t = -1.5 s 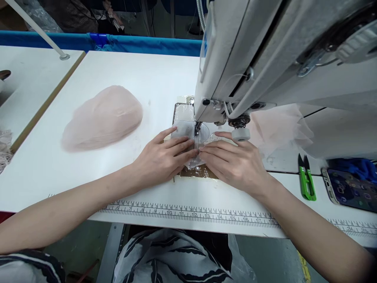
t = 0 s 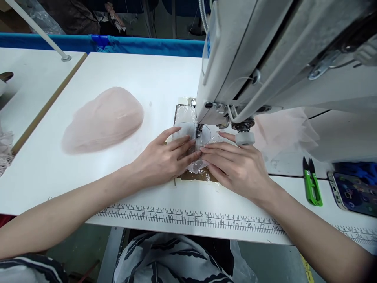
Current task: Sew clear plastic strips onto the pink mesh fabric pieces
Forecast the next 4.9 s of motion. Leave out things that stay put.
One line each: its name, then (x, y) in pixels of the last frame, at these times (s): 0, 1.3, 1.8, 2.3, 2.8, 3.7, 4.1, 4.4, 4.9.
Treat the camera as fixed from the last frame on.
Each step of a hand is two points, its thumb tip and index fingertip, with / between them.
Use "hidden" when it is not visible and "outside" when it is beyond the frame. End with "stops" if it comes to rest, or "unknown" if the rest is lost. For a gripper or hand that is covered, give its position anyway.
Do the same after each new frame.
sheer pink mesh piece with clear strip: (197, 151) (197, 141) (196, 135) (193, 130) (191, 128) (193, 157) (193, 159) (198, 158) (200, 157)
left hand: (188, 161)/(200, 153) (186, 154)/(199, 147) (188, 149)/(198, 144) (187, 144)/(199, 141) (189, 141)/(198, 136) (194, 154)/(188, 146) (191, 149)/(196, 143) (197, 159)/(197, 143) (199, 163)/(198, 143)
right hand: (209, 158)/(203, 161) (208, 152)/(200, 153) (207, 149)/(202, 150) (206, 146)/(202, 148) (206, 143)/(201, 141) (210, 151)/(198, 151) (211, 154)/(199, 155) (216, 150)/(204, 141) (214, 148)/(204, 138)

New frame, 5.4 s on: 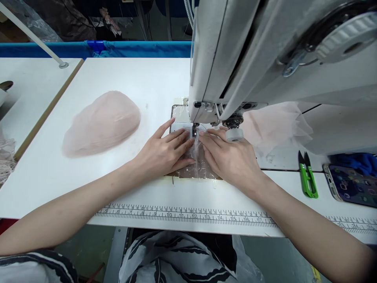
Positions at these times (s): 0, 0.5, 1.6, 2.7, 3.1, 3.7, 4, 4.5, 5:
sheer pink mesh piece with clear strip: (197, 156) (194, 154) (195, 151) (192, 147) (192, 140) (190, 136) (189, 131) (187, 129) (186, 125)
left hand: (195, 161)/(195, 141) (191, 175)/(189, 160) (188, 157)/(194, 150) (185, 154)/(194, 145) (184, 154)/(193, 148) (190, 160)/(193, 150) (189, 157)/(193, 145) (190, 154)/(192, 142) (191, 149)/(192, 135)
right hand: (210, 145)/(201, 141) (208, 153)/(200, 151) (203, 158)/(197, 159) (203, 153)/(196, 151) (203, 154)/(195, 152) (204, 155)/(194, 149) (206, 151)/(196, 146) (207, 149)/(196, 144) (207, 145)/(198, 137)

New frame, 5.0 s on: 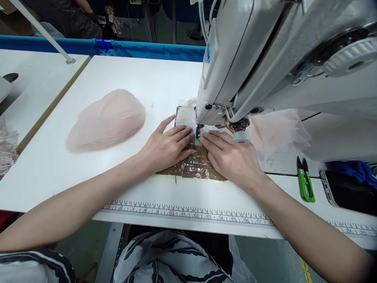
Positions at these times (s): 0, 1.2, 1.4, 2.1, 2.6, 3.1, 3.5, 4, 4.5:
sheer pink mesh piece with clear strip: (191, 126) (173, 138) (179, 147) (188, 172) (182, 171) stops
left hand: (195, 149)/(196, 136) (178, 139)/(187, 134) (176, 144)/(174, 142) (182, 162)/(191, 153) (178, 150)/(190, 153) (195, 154)/(185, 161) (196, 160)/(190, 159) (192, 154)/(195, 153) (192, 153)/(192, 153)
right hand: (211, 146)/(202, 138) (219, 144)/(206, 138) (216, 145)/(204, 140) (198, 168)/(198, 165) (196, 162)/(197, 157) (194, 163)/(199, 160) (194, 160)/(200, 158) (199, 158)/(199, 154) (200, 159)/(198, 153)

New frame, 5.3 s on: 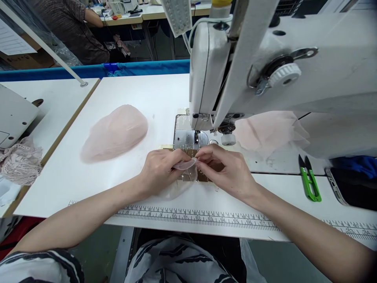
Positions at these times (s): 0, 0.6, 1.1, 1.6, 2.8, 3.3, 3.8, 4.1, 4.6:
sheer pink mesh piece with clear strip: (184, 173) (184, 175) (183, 175) (183, 177) (192, 165) (193, 164) (194, 164) stops
left hand: (191, 161)/(186, 164) (192, 163)/(186, 164) (192, 164)/(188, 165) (194, 166)/(194, 161) (192, 162)/(200, 155) (191, 157)/(199, 150) (194, 157)/(200, 148) stops
right hand: (197, 163)/(196, 162) (200, 162)/(193, 165) (199, 165)/(194, 164) (203, 172)/(192, 176) (209, 149)/(200, 149) (212, 153)/(201, 149) (211, 153)/(202, 147) stops

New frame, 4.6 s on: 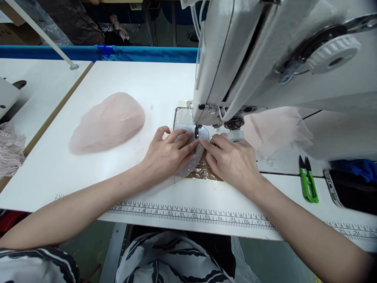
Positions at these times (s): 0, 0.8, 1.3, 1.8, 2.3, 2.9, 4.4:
sheer pink mesh piece with clear strip: (193, 157) (191, 154) (192, 147) (194, 145) (195, 150) (193, 141) (188, 133)
left hand: (193, 150)/(200, 141) (179, 155)/(184, 164) (173, 147)/(183, 154) (194, 152)/(191, 155) (189, 161)/(199, 154) (189, 152)/(200, 146) (189, 149)/(199, 145)
right hand: (212, 147)/(202, 140) (209, 153)/(202, 157) (208, 150)/(203, 155) (209, 146)/(204, 149) (208, 155)/(205, 157) (210, 147)/(204, 147) (213, 144)/(202, 138)

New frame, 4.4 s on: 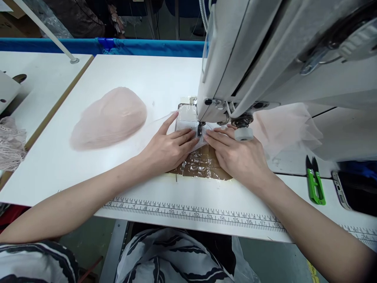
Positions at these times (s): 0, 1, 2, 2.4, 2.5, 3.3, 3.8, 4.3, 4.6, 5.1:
sheer pink mesh piece with clear strip: (191, 130) (191, 127) (201, 148) (202, 147) (203, 147) (202, 145) (201, 144) (199, 139) stops
left hand: (192, 147)/(202, 143) (198, 158)/(195, 135) (186, 141)/(197, 140) (185, 148)/(200, 140) (186, 149)/(200, 140) (187, 147)/(199, 139) (187, 148)/(201, 140) (193, 150)/(199, 140) (194, 148)/(200, 141) (192, 153)/(199, 145)
right hand: (217, 142)/(205, 136) (221, 141)/(207, 134) (205, 149)/(207, 138) (204, 145)/(207, 128) (204, 145)/(206, 128) (205, 145)/(206, 130) (204, 148)/(206, 131) (214, 146)/(201, 145) (212, 144)/(201, 145) (207, 151)/(203, 155)

